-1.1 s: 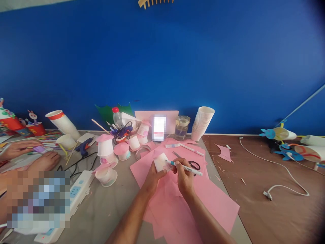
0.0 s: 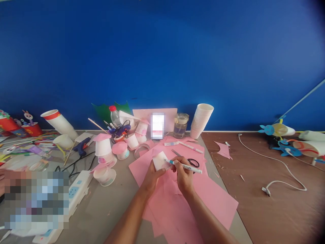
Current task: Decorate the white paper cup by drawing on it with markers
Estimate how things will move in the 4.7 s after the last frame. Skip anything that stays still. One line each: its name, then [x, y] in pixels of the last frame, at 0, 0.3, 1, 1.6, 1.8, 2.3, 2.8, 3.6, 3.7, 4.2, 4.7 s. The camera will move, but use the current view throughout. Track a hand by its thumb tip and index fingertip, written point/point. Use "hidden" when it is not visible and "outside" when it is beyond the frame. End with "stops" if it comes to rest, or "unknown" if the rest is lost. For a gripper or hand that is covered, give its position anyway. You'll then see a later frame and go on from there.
left hand: [166, 168]/[164, 160] [166, 168]/[163, 160] [167, 168]/[165, 161] [167, 164]/[168, 166] [166, 164]/[167, 163] [165, 164]/[164, 160] stops

